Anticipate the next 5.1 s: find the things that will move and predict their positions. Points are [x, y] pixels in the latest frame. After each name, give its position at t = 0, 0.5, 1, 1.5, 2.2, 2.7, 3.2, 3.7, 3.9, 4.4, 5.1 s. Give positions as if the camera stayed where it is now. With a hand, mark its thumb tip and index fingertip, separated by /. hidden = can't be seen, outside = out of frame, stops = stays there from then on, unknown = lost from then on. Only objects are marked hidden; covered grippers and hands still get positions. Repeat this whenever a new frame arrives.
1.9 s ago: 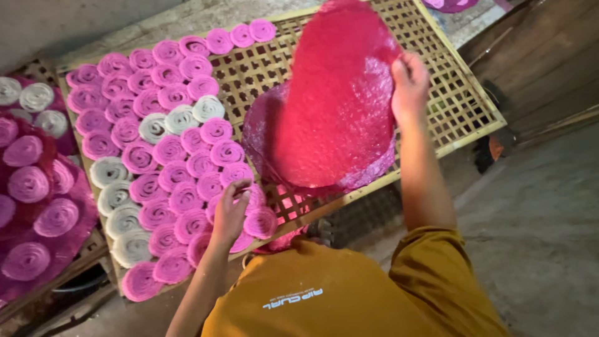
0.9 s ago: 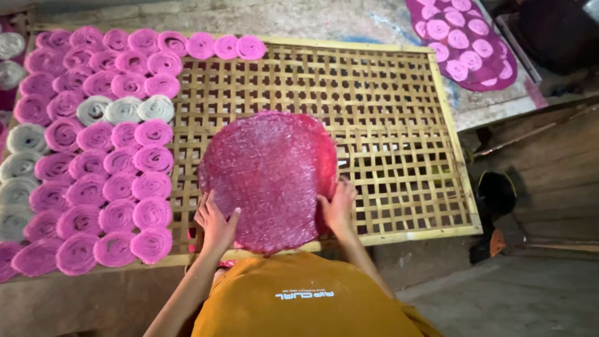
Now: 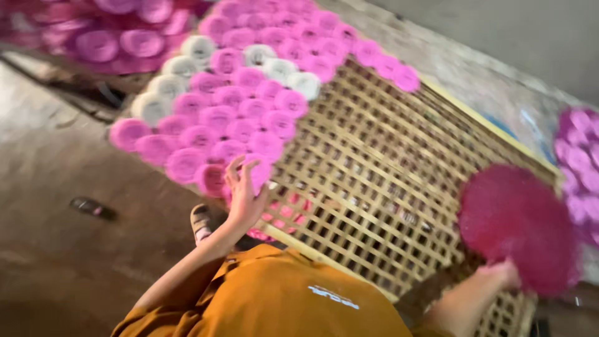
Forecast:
red mesh mat: [518, 227] hidden hidden hidden hidden hidden hidden hidden hidden [501, 213] [501, 213]
stack of dark red mesh mats: [518, 229] hidden hidden hidden hidden hidden hidden hidden hidden [501, 215] [501, 215]
red mesh mat: hidden outside outside outside outside outside outside outside outside outside [234, 93]
pink dough coil: hidden hidden hidden outside outside outside outside outside outside outside [249, 65]
pink dough coil: hidden hidden hidden outside outside outside outside outside outside outside [256, 46]
pink dough coil: hidden hidden hidden hidden hidden hidden hidden outside outside outside [270, 51]
pink dough coil: hidden hidden hidden outside outside outside outside outside outside outside [229, 20]
pink dough coil: hidden hidden hidden hidden hidden hidden hidden outside outside outside [226, 81]
pink dough coil: hidden hidden hidden hidden hidden hidden hidden outside outside outside [200, 52]
pink dough coil: hidden hidden hidden outside outside outside outside outside outside outside [204, 65]
pink dough coil: hidden hidden hidden hidden outside outside outside outside outside outside [152, 65]
pink dough coil: hidden hidden hidden outside outside outside outside outside outside outside [179, 109]
pink dough coil: hidden hidden hidden outside outside outside outside outside [187, 13] outside [231, 126]
left hand: [265, 187]/[259, 162] [107, 149]/[91, 128] outside outside outside outside outside outside outside outside [210, 20]/[217, 7]
right hand: [500, 238]/[519, 254] [308, 106]/[322, 97] outside outside outside outside outside outside outside outside [301, 110]/[310, 109]

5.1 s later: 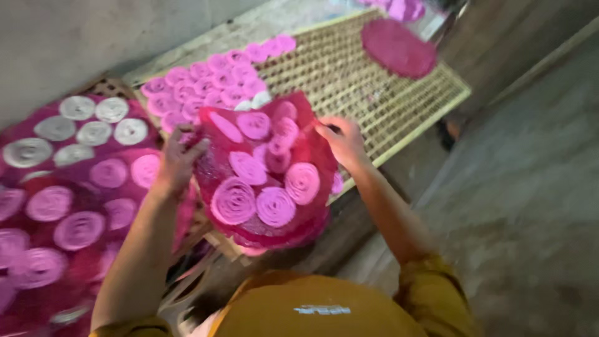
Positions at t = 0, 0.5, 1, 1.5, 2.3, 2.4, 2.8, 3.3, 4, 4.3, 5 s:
red mesh mat: [265, 168] [369, 147] [361, 140] [351, 159] stops
pink dough coil: [284, 134] [389, 121] [385, 114] [372, 124] [315, 65] [317, 67] [317, 60] stops
pink dough coil: [254, 124] [361, 108] [352, 100] [341, 122] [347, 121] [348, 123] [344, 125] [360, 90] [332, 63] [333, 56] [333, 56]
pink dough coil: [285, 113] [390, 105] [380, 100] [378, 107] [374, 117] [374, 117] [374, 117] [374, 117] [374, 117] [371, 118] [359, 85]
pink dough coil: [225, 127] [341, 111] [336, 115] [326, 123] [326, 123] [326, 123] [326, 123] [326, 123] [326, 123] [324, 126] [328, 134]
pink dough coil: [278, 159] [381, 138] [380, 127] [372, 148] stops
pink dough coil: [265, 154] [372, 134] [370, 121] [360, 139] stops
pink dough coil: [248, 168] [358, 143] [358, 140] [347, 158] stops
pink dough coil: [233, 200] [354, 166] [364, 161] [348, 183] stops
pink dough coil: [275, 206] [378, 173] [383, 159] [370, 187] stops
pink dough coil: [302, 183] [397, 159] [401, 147] [392, 177] stops
left hand: [208, 141]/[201, 129] [330, 125]/[320, 115] [334, 141]/[326, 128] [337, 129]/[322, 118] [347, 122]/[341, 117] [347, 123]/[341, 118] [343, 127]/[338, 122] [376, 87]/[369, 80] [319, 136]/[310, 130] [319, 142]/[309, 137] [320, 145]/[307, 138]
right hand: [320, 129]/[322, 124] [418, 120]/[418, 116] [394, 125]/[392, 116] [370, 117]/[365, 119] [316, 69]/[315, 63] [316, 70]/[316, 63] [325, 64]/[324, 52] [367, 80]/[353, 92] [336, 53]/[337, 47] [361, 121]/[356, 117] [362, 84]/[357, 82]

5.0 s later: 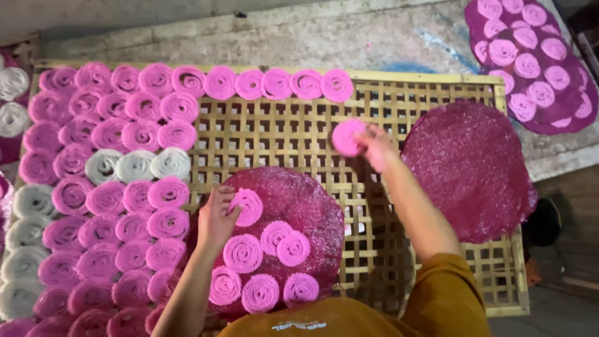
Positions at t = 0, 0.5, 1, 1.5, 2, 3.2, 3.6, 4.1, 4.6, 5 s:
pink dough coil: [349, 138] [359, 83] [360, 89] stops
pink dough coil: [245, 207] [250, 202] [351, 137] [394, 78] [358, 106] stops
pink dough coil: [293, 248] [293, 248] [293, 248] [293, 248] [295, 239] [259, 264] stops
pink dough coil: [276, 238] [276, 238] [276, 238] [276, 238] hidden [266, 203] [268, 201] [260, 199] [251, 164] [231, 97]
left hand: [240, 206]/[230, 191] [248, 202]/[245, 186] [324, 202]/[321, 186] [276, 234]/[273, 216] [296, 234]/[297, 220] [265, 203]/[261, 187] [267, 200]/[263, 185] [260, 198]/[259, 186] [258, 198]/[240, 169] [213, 210]/[201, 194]
right hand: [356, 136]/[357, 125] [362, 71]/[362, 65] [361, 130]/[355, 123] [392, 75]/[399, 60] [322, 197]/[314, 219] [303, 205]/[296, 194] [284, 206]/[287, 194] [272, 196]/[271, 185] [271, 141]/[265, 141] [237, 92]/[233, 84]

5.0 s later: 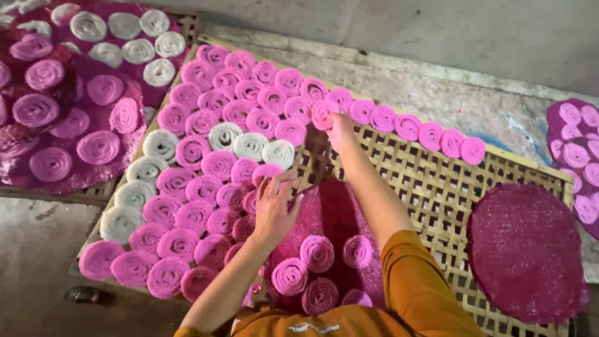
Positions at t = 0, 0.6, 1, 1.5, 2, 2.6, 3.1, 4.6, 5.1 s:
pink dough coil: [358, 252] [358, 252] [358, 252] [358, 252] [358, 252] [358, 252] [358, 252] [365, 211] [339, 115]
pink dough coil: [325, 114] [330, 116] [327, 114] [330, 113] [328, 113] [330, 114] [330, 116] [315, 106] [315, 106]
left hand: [301, 197]/[299, 180] [292, 204]/[293, 191] [292, 205]/[292, 193] [291, 205]/[292, 194] [292, 205]/[292, 194] [289, 208]/[290, 196] [289, 209]/[290, 198] [305, 247]/[303, 238] [315, 247]/[313, 238]
right hand: [329, 112]/[327, 105] [333, 113]/[335, 100] [335, 115]/[340, 100] [335, 114]/[339, 113] [328, 118]/[330, 118] [335, 112]/[339, 111] [337, 113]/[339, 115] [368, 202]/[366, 197] [345, 118]/[348, 110]

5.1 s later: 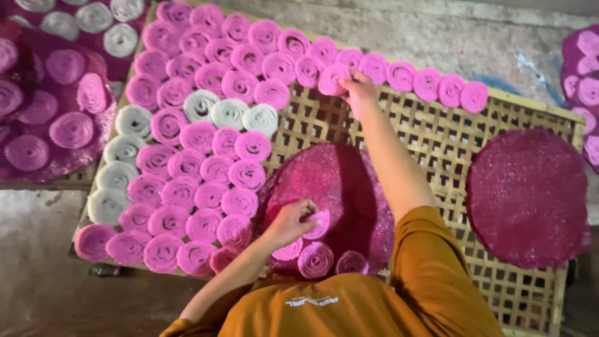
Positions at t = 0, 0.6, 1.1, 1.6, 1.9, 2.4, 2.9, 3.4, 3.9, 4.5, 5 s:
pink dough coil: [315, 224] [326, 191] [337, 201] [363, 175] [376, 150] [353, 89] [353, 95] [351, 82] stops
pink dough coil: [287, 247] [287, 247] [303, 219] [304, 218] [303, 216] [300, 214] [300, 216] [340, 207] [374, 100] [372, 87] [372, 87]
pink dough coil: [352, 265] [352, 265] [352, 265] [352, 265] [352, 265] [352, 265] [352, 265] [352, 265] [352, 265] [352, 265] [335, 257]
left hand: [317, 223]/[315, 214] [327, 201]/[326, 189] [299, 212]/[298, 203] [295, 208]/[292, 203] [297, 209]/[294, 201] [298, 211]/[296, 197] [299, 214]/[295, 202] [343, 216]/[342, 199] [347, 163]/[346, 153] [318, 208]/[316, 195] [304, 245]/[305, 230]
right hand: [343, 80]/[346, 70] [352, 193]/[346, 200] [348, 200]/[345, 197] [374, 161]/[370, 160] [377, 135]/[373, 136] [367, 78]/[363, 82] [362, 96]/[368, 94] [363, 198]/[339, 208] [379, 98]/[378, 95] [373, 110]/[381, 95] [332, 269]/[337, 255]

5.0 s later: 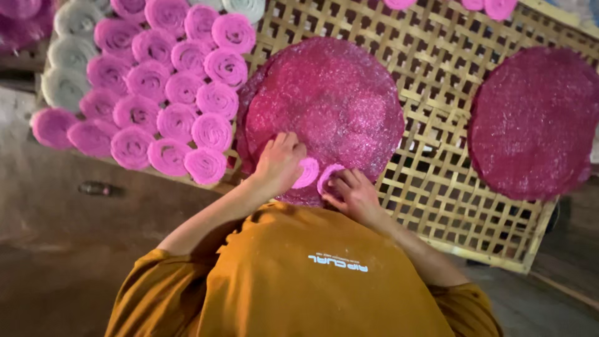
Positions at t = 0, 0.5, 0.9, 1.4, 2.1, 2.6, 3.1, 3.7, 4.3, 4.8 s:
red mesh mat: [323, 117] [323, 117] [323, 117] [323, 117] [323, 117] [323, 117] [323, 117] [323, 117] [323, 117] [376, 103]
pink dough coil: [303, 172] [286, 171] [286, 155] [298, 140] [394, 65] [445, 6] [440, 12] [446, 8] [454, 4] hidden
pink dough coil: [330, 180] [328, 174] [383, 139] outside outside stops
left hand: [299, 170]/[301, 154] [288, 164]/[286, 155] [282, 151]/[279, 144] [291, 139]/[288, 132] [379, 102]/[380, 75] [319, 115]/[321, 101] [306, 116]/[308, 102] [299, 118]/[300, 105] [298, 117]/[299, 105] [307, 106]/[307, 91]
right hand: [326, 196]/[332, 183] [318, 184]/[330, 171] [392, 135]/[385, 127] outside [390, 66]/[376, 65] [440, 4]/[440, 2] [444, 15]/[451, 13] [446, 15]/[450, 15] [411, 30]/[417, 27] [466, 68]/[474, 66]

